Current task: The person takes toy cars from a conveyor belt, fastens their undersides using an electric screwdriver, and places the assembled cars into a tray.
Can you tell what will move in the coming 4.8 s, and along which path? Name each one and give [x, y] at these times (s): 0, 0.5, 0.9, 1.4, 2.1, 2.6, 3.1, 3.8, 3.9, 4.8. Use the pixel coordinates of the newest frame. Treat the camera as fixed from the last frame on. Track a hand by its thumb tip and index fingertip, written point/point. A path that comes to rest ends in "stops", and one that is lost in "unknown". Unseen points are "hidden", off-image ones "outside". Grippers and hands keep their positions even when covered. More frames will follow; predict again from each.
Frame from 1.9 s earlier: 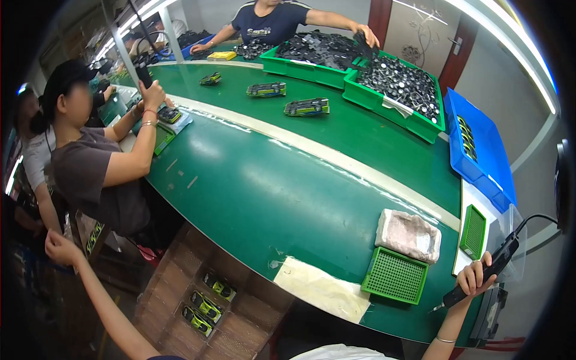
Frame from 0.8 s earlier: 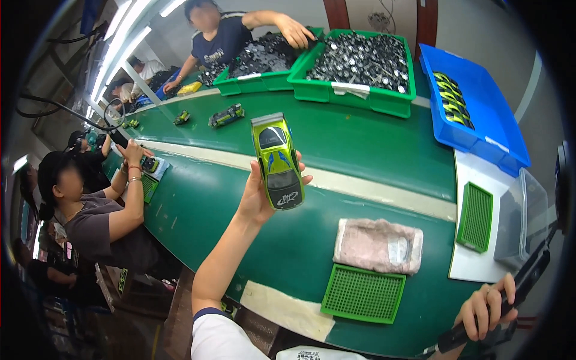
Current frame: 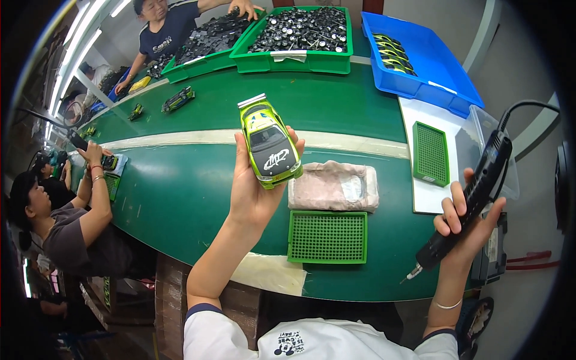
black electric screwdriver: [468, 202] [456, 167] [406, 170] [399, 171] [422, 124] [412, 120] [386, 163] [369, 163] [376, 161] [292, 102]
lime green toy car: [269, 142] [334, 176] [337, 181] [336, 182] [337, 183] [336, 184] [323, 182] [320, 181] [321, 181] [318, 188]
left hand: [236, 135]/[275, 123] [327, 194]/[327, 176] [330, 201]/[328, 183] [328, 198]/[328, 185] [327, 203]/[327, 187] [325, 204]/[326, 187] [318, 202]/[320, 171] [299, 200]/[293, 175] [299, 199]/[293, 178] [302, 200]/[290, 184]
right hand: [504, 198]/[467, 166] [496, 211]/[441, 118] [404, 217]/[376, 145] [383, 218]/[363, 154] [422, 153]/[394, 104] [417, 155]/[383, 106] [417, 230]/[363, 131] [384, 233]/[341, 154] [382, 229]/[340, 150] [280, 146]/[275, 107]

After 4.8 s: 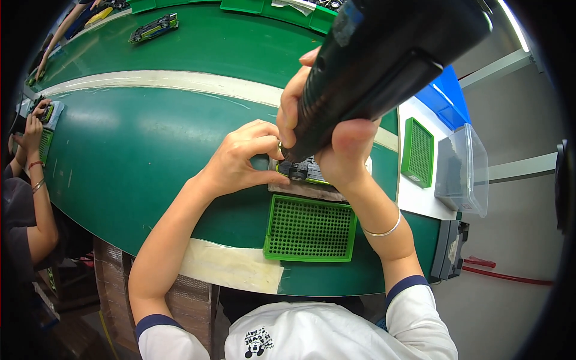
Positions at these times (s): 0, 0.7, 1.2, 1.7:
black electric screwdriver: [373, 63] [447, 89] [521, 177] [515, 162]
lime green toy car: [311, 171] [318, 164] [285, 145] [82, 172]
left hand: [283, 180]/[273, 159] [284, 172]/[282, 131] [272, 240]/[292, 239] [92, 189]/[88, 145]
right hand: [373, 135]/[306, 54] [494, 134]/[413, 21] [551, 216]/[544, 193] unknown

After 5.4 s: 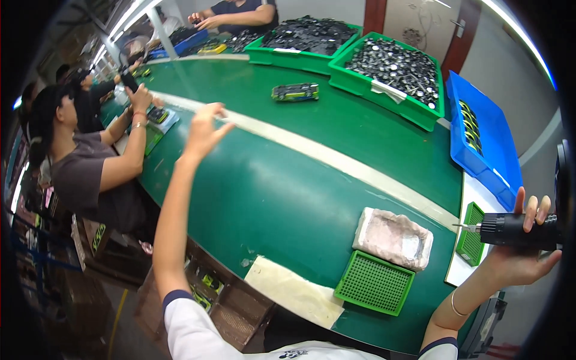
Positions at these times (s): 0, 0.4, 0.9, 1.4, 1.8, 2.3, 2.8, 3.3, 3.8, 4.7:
black electric screwdriver: [522, 230] [532, 247] [523, 221] [480, 259] [477, 252] [505, 253] [509, 228] [516, 234] [507, 224] [496, 219]
lime green toy car: [295, 92] [309, 96] [410, 207] [408, 240] [407, 240] [409, 242] stops
left hand: [225, 129]/[215, 122] [302, 107]/[299, 93] [381, 225]/[380, 195] [387, 252]/[399, 237] [386, 253]/[397, 237] [384, 256]/[395, 241] [386, 254]/[393, 240] stops

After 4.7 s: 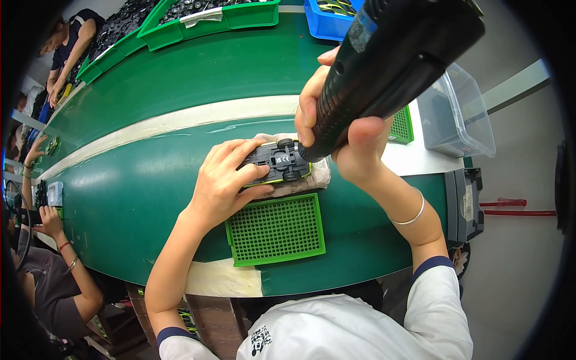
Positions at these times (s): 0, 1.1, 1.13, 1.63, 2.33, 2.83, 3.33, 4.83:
black electric screwdriver: [383, 67] [407, 133] [405, 133] [389, 130] [184, 52] [176, 82] [186, 73] outside
lime green toy car: [275, 163] [269, 158] [270, 158] [265, 163] [250, 170] [249, 173] [250, 168] [254, 168]
left hand: [267, 188]/[260, 170] [285, 177]/[279, 171] [286, 177]/[281, 172] [262, 186]/[253, 158] [232, 190]/[214, 174] [233, 191]/[215, 176] [234, 188]/[216, 173] [194, 196]/[171, 147]
right hand: [380, 131]/[320, 54] [412, 245]/[336, 112] [406, 245]/[334, 114] [366, 239]/[313, 125] [164, 151]/[168, 62] [164, 173]/[172, 93] [169, 170]/[176, 82] unknown

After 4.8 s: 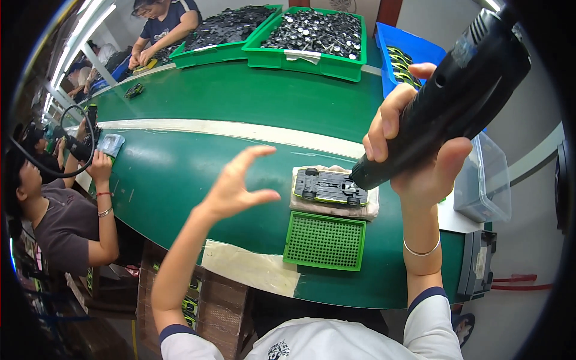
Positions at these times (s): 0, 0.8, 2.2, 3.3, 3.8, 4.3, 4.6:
black electric screwdriver: [445, 103] [448, 99] [455, 147] hidden [508, 196] [475, 139] [478, 135]
lime green toy car: [330, 187] [335, 187] [315, 161] [177, 149] [167, 155] [200, 142] [258, 108]
left hand: [277, 193]/[272, 150] [308, 206]/[308, 168] [316, 168]/[306, 124] [180, 155]/[165, 127] [176, 154]/[171, 133] [219, 139]/[211, 115] [258, 120]/[248, 103]
right hand: [479, 155]/[407, 61] [462, 143]/[405, 66] [512, 171]/[463, 82] unknown

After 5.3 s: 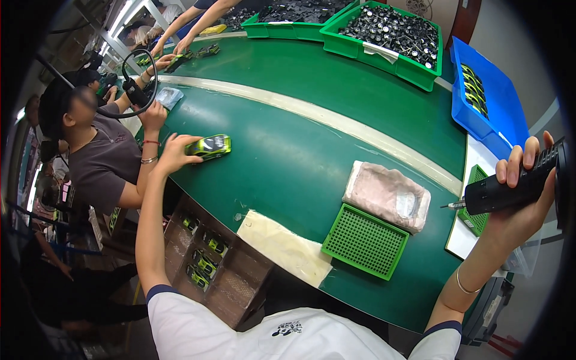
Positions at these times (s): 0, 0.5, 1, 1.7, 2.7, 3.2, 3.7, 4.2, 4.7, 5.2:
black electric screwdriver: [513, 186] [536, 194] [509, 193] [507, 190] [521, 198] [521, 205] [522, 240] [512, 230] [481, 157] [483, 165]
lime green toy car: [208, 147] [343, 123] [184, 177] [195, 199] [185, 223] [187, 225] [187, 225] [187, 225] hidden hidden
left hand: [204, 161]/[205, 137] [330, 136]/[325, 113] [183, 185]/[170, 152] [193, 211]/[173, 170] [195, 205]/[186, 205] [337, 133]/[331, 124] [350, 138]/[348, 131] [348, 142]/[347, 136] [341, 136]/[343, 132] [339, 136]/[341, 133]

